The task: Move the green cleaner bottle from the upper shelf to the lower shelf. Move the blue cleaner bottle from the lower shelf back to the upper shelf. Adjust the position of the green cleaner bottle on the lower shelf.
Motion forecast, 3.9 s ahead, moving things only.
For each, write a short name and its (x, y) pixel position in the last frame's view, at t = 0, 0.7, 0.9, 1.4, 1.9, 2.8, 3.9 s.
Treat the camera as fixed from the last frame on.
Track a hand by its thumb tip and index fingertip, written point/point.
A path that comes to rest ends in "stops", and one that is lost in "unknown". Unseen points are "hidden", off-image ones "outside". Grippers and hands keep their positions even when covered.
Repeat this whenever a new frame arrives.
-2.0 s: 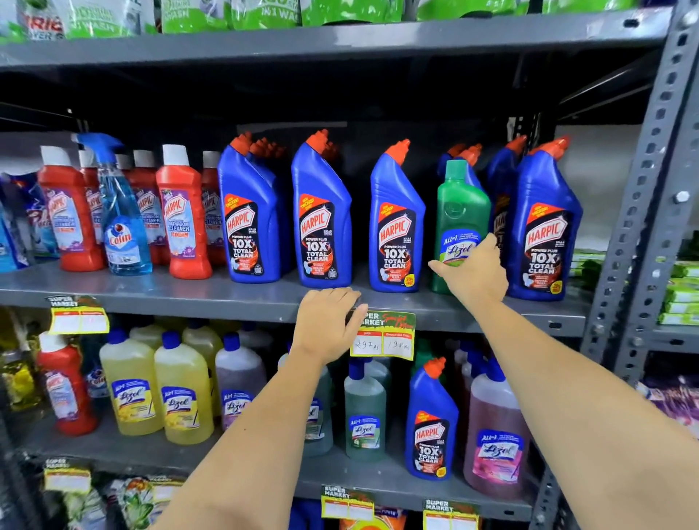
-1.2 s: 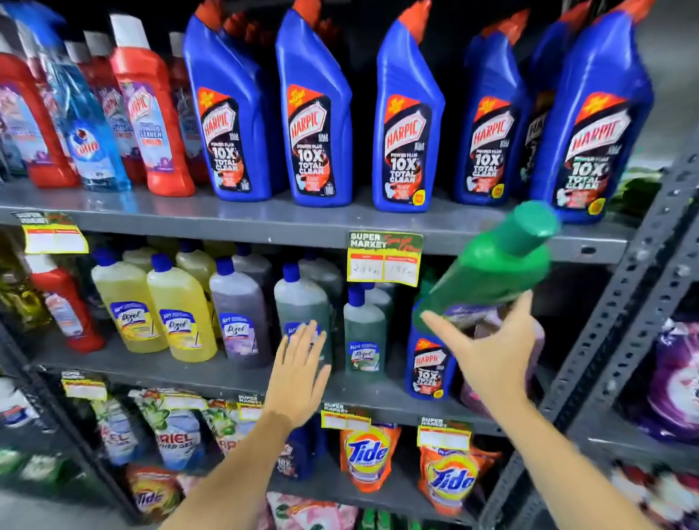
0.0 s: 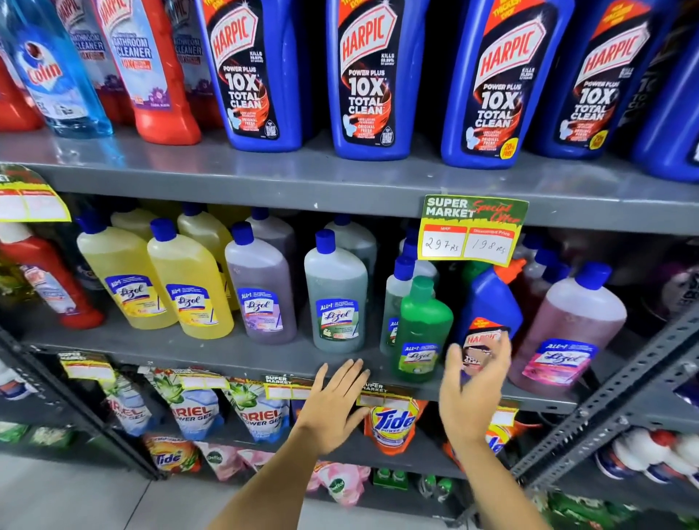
blue Harpic bottle: (488, 320) (490, 323) (525, 337) outside (643, 38) (627, 45) (625, 63)
left hand: (366, 401)/(360, 378) (377, 404)/(372, 364) (410, 352)/(409, 307) (447, 187)/(434, 182) (446, 178)/(434, 177) (445, 181)/(434, 176) (372, 384)/(366, 362)
right hand: (452, 345)/(502, 332) (452, 343)/(510, 333) (470, 359)/(531, 346) (660, 124)/outside (568, 94)/outside (547, 135)/(640, 99) (398, 350)/(459, 317)

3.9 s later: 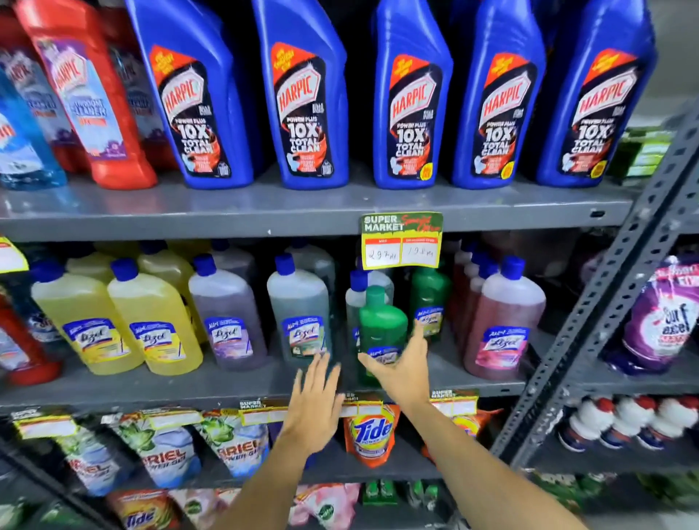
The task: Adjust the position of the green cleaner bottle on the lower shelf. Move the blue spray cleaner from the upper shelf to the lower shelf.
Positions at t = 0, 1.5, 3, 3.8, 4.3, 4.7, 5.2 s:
green Lizol bottle: (381, 334) (435, 325) hidden hidden hidden hidden hidden
left hand: (340, 394)/(334, 376) (347, 407)/(336, 391) outside outside outside outside outside
right hand: (359, 357)/(410, 321) (407, 350)/(450, 327) outside outside/(11, 49) outside/(22, 113) outside outside

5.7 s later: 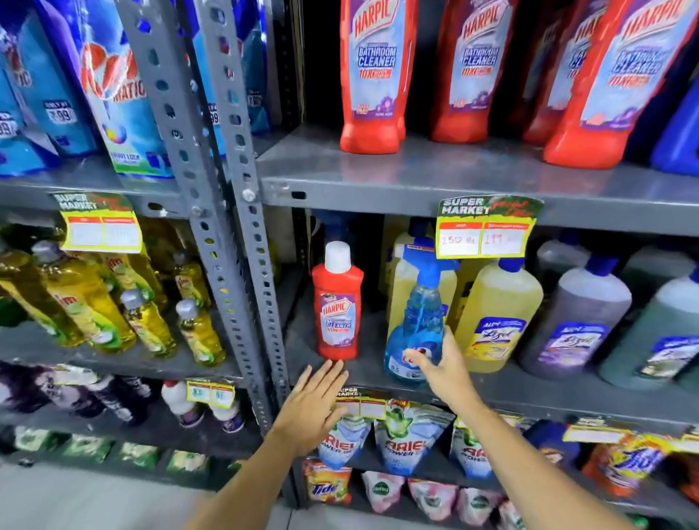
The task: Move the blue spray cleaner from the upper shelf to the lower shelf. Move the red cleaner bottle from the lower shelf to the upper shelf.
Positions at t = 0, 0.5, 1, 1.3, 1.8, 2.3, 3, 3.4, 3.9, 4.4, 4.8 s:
red Harpic bathroom cleaner bottle: (337, 303) (337, 303) (342, 302) (342, 308) (569, 69) (487, 37) (477, 36) (478, 41) (477, 41) (481, 50) (481, 50)
left hand: (345, 403)/(341, 375) (348, 407)/(344, 372) (347, 407)/(344, 372) (347, 409)/(341, 376) (355, 293)/(355, 242) (390, 188)/(372, 178) (387, 184)/(373, 173) (388, 184)/(374, 173) (387, 182)/(373, 172) (383, 195)/(379, 160) (350, 347)/(349, 317)
right hand: (407, 353)/(421, 327) (420, 335)/(450, 319) (330, 320)/(370, 286) (332, 329)/(348, 307) (501, 112)/(545, 75) (468, 68)/(481, 35) (442, 149)/(464, 100) (452, 144)/(467, 101) (454, 145)/(467, 104) (585, 25)/(603, 6) (461, 299)/(460, 292)

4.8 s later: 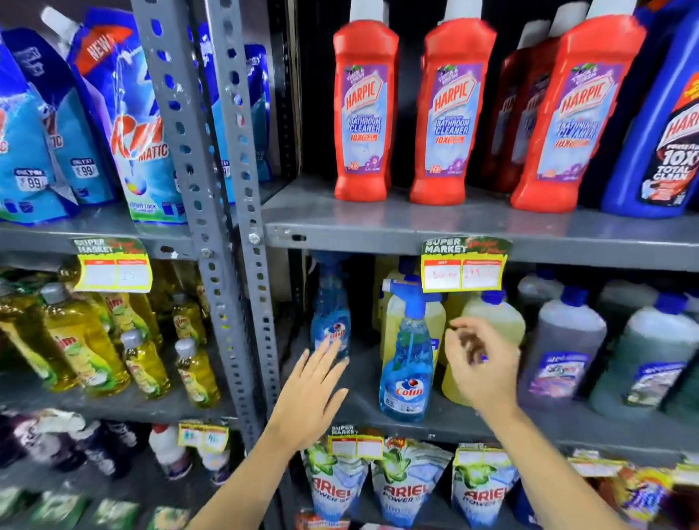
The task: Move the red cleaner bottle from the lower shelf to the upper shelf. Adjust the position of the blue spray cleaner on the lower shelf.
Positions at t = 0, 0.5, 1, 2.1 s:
blue Colin spray bottle: (408, 358) (409, 361) (367, 352) (327, 332)
left hand: (346, 385)/(345, 356) (342, 440)/(334, 416) (344, 443)/(337, 409) (335, 448)/(330, 414)
right hand: (448, 333)/(446, 327) (406, 397)/(423, 369) (363, 386)/(386, 366) (326, 365)/(337, 336)

